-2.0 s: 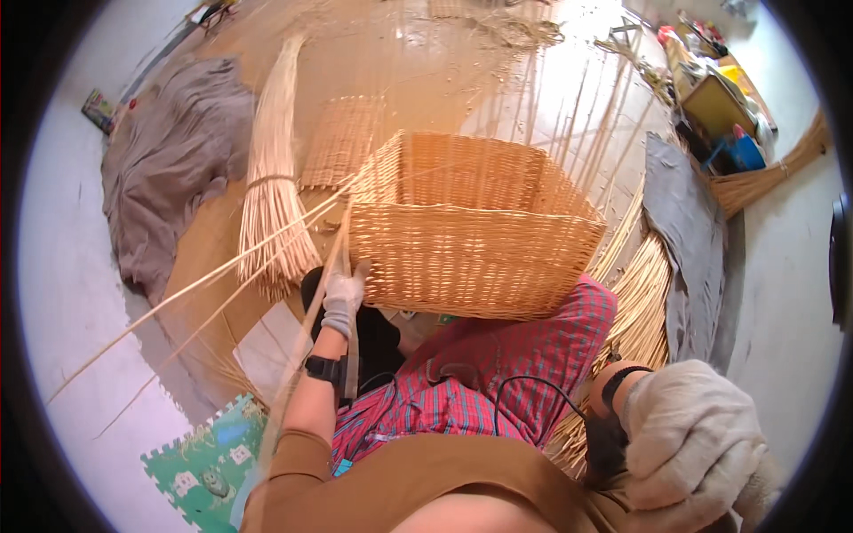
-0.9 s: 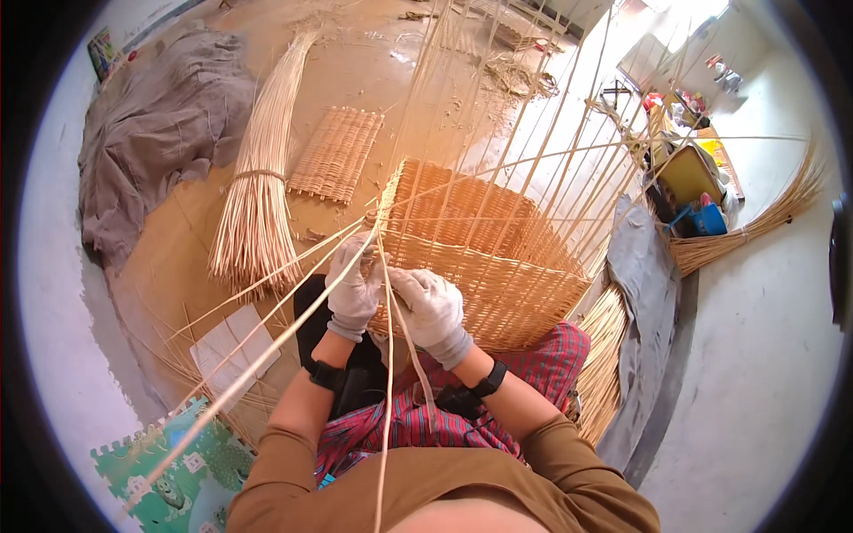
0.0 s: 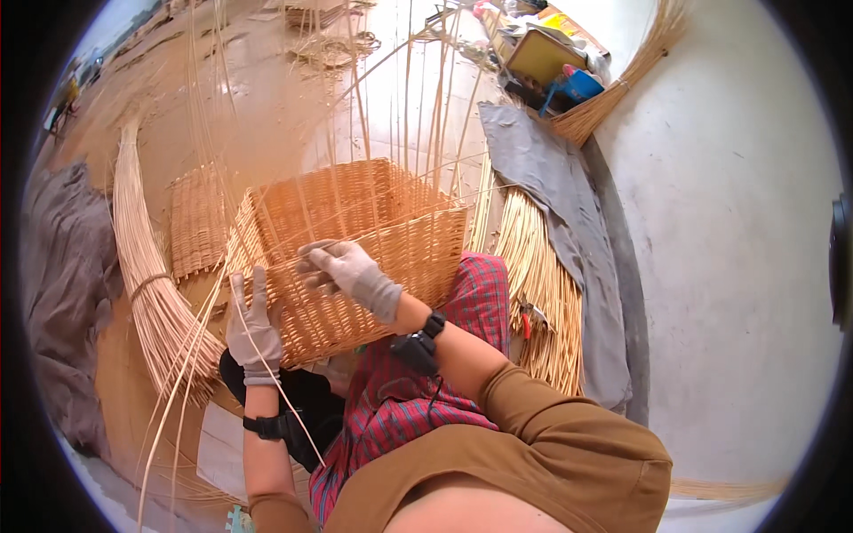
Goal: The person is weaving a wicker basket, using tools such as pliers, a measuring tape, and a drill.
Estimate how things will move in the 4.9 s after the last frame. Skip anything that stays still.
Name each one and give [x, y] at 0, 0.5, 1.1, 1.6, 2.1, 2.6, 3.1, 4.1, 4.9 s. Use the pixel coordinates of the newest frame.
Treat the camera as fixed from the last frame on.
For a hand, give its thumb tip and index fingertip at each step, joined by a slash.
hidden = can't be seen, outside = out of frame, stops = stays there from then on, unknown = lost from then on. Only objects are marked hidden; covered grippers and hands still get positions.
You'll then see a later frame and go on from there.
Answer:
left hand: [273, 302]/[257, 268] [267, 306]/[259, 263] [325, 276]/[321, 232] [386, 257]/[389, 220] [438, 219]/[437, 214] [437, 220]/[439, 211] [443, 215]/[439, 213] [442, 214]/[439, 211] [435, 236]/[445, 206]
right hand: [312, 250]/[306, 254] [319, 198]/[312, 176] [394, 188]/[399, 163] [468, 199]/[473, 184] [459, 205]/[468, 206] [444, 213]/[448, 212] [475, 198]/[479, 193] [464, 197]/[461, 174] [488, 226]/[487, 206]

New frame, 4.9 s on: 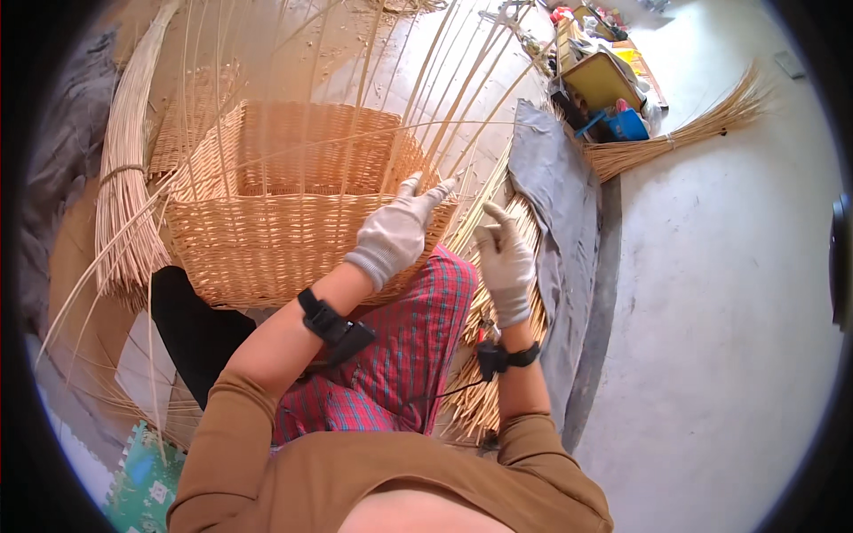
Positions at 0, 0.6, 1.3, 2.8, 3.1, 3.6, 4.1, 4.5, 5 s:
wicker basket: [307, 207] [296, 201] [287, 199] [295, 212] [303, 208] [301, 211] [302, 208] [286, 210] [299, 207]
left hand: [413, 220]/[438, 191] [191, 205]/[177, 192] [204, 202]/[197, 175] [288, 219]/[302, 181] [312, 215]/[327, 181] [389, 196]/[391, 189] [388, 197]/[398, 183] [356, 230]/[369, 210] [224, 227]/[210, 188]
right hand: [477, 231]/[485, 209] [171, 300]/[159, 277] [279, 190]/[281, 189] [373, 175]/[373, 157] [431, 181]/[428, 169] [434, 206]/[438, 196] [425, 196]/[429, 181] [392, 148]/[409, 120] [284, 182]/[285, 181]

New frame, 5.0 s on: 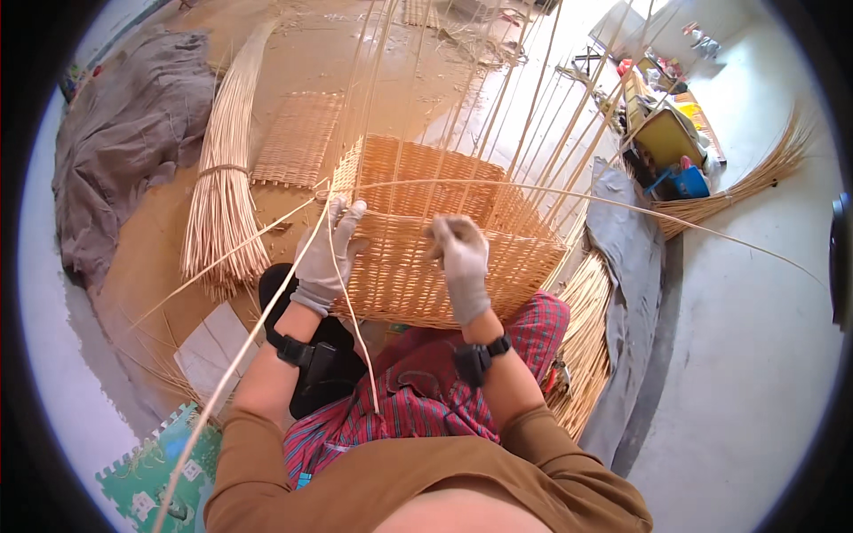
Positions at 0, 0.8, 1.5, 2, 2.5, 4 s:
wicker basket: [437, 235] [435, 235] [433, 233] [429, 224] [423, 220] [441, 237]
left hand: [360, 240]/[358, 202] [417, 247]/[430, 213] [381, 238]/[377, 224] [320, 218]/[311, 218] [343, 217]/[315, 201] [394, 240]/[402, 203]
right hand: [435, 211]/[434, 210] [501, 194]/[517, 172] [472, 258]/[475, 241] [294, 283]/[280, 257] [402, 237]/[396, 226] [433, 189]/[453, 150]

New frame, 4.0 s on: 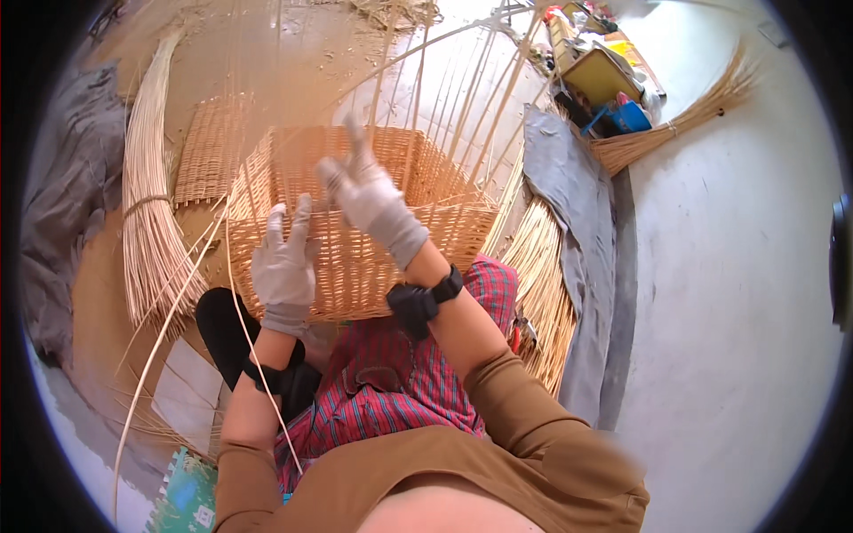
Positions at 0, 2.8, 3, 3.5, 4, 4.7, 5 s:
wicker basket: [357, 227] [344, 217] [334, 214] [336, 215] [338, 216] stops
thin wicker strand: hidden [420, 78] [420, 78] [420, 78] [420, 78] [379, 240] [397, 218]
left hand: [310, 240]/[308, 200] [238, 232]/[223, 227] [254, 227]/[233, 200] [253, 211]/[243, 203] [317, 242]/[314, 205] [232, 230]/[216, 223] [259, 219]/[269, 197]
right hand: [335, 179]/[352, 130] [234, 315]/[215, 295] [329, 217]/[320, 213] [300, 164]/[295, 148] [337, 139]/[343, 109] [365, 225]/[346, 229] [381, 207]/[368, 208]

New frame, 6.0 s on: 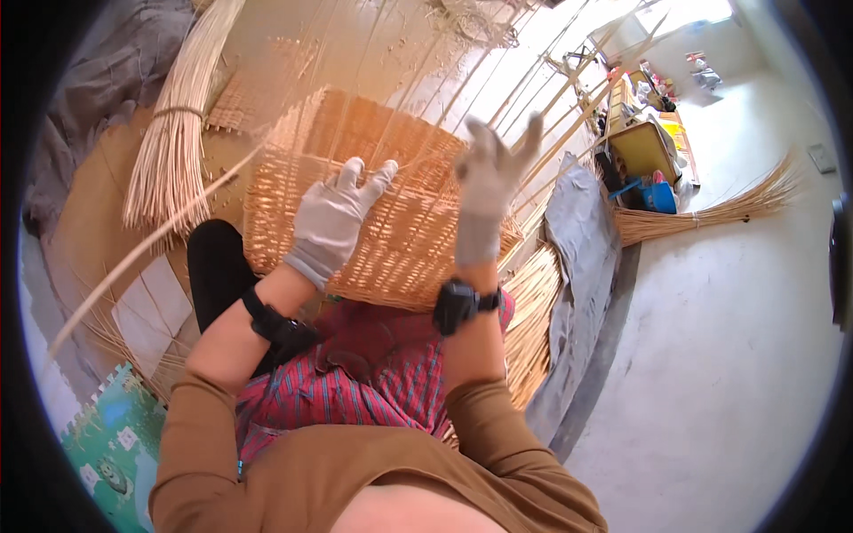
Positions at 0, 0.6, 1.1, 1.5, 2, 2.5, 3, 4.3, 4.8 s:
wicker basket: [373, 203] [385, 204] [400, 211] [405, 208] [398, 198] [383, 194] [374, 195] [369, 169] [381, 181]
long wicker strand: [140, 247] [140, 247] [140, 247] [140, 247] [140, 247] [140, 247] [140, 247] [140, 247] [145, 166]
thin wicker strand: [433, 160] [481, 218] [516, 232] [518, 236] [512, 220] hidden hidden hidden hidden
left hand: [353, 199]/[388, 167] [419, 219]/[446, 200] [488, 227]/[499, 219] [471, 233]/[500, 225] [472, 236]/[504, 228] [485, 238]/[515, 224] [260, 170]/[250, 157] [278, 83]/[284, 92] [276, 131]/[276, 113]
right hand: [472, 145]/[509, 125] [531, 228]/[549, 218] [516, 233]/[518, 230] [527, 243]/[518, 237] [523, 190]/[520, 177] [521, 225]/[522, 212] [312, 226]/[308, 207] [286, 143]/[303, 92] [206, 135]/[219, 124]

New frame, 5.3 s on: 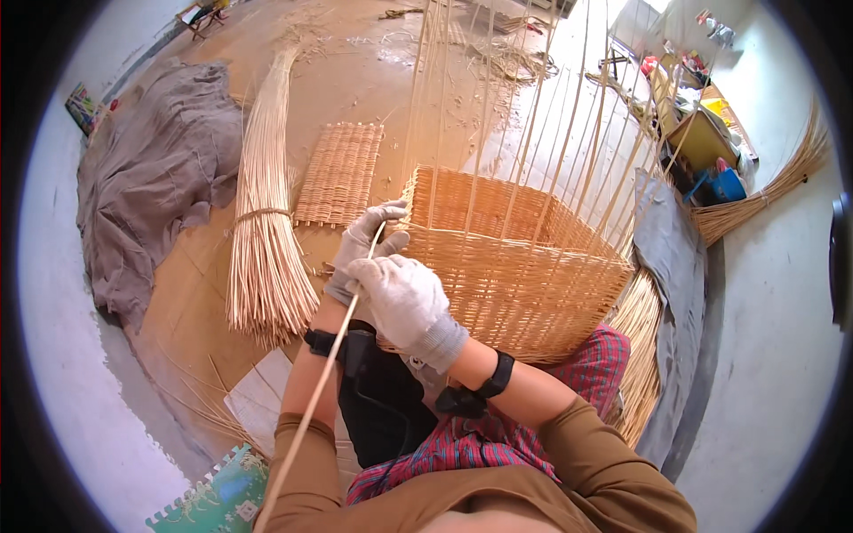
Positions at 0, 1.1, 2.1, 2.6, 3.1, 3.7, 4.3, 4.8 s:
wicker basket: [504, 266] [497, 273] [499, 276] [511, 280] [528, 291] [487, 254] [494, 244] [504, 250]
long wicker strand: [327, 366] [421, 135] [579, 252] [626, 266] hidden hidden hidden hidden
left hand: [404, 235]/[401, 211] [402, 217]/[396, 223] [506, 267]/[528, 229] [550, 281]/[575, 239] [569, 280]/[591, 249] [384, 257]/[351, 246] [398, 248]/[367, 239] [408, 254]/[375, 229]
right hand: [359, 284]/[358, 273] [431, 156]/[436, 113] [578, 222]/[574, 207] [631, 240]/[627, 231] [653, 307]/[655, 291] [417, 362]/[418, 360] [405, 369]/[403, 357] [466, 340]/[453, 331]

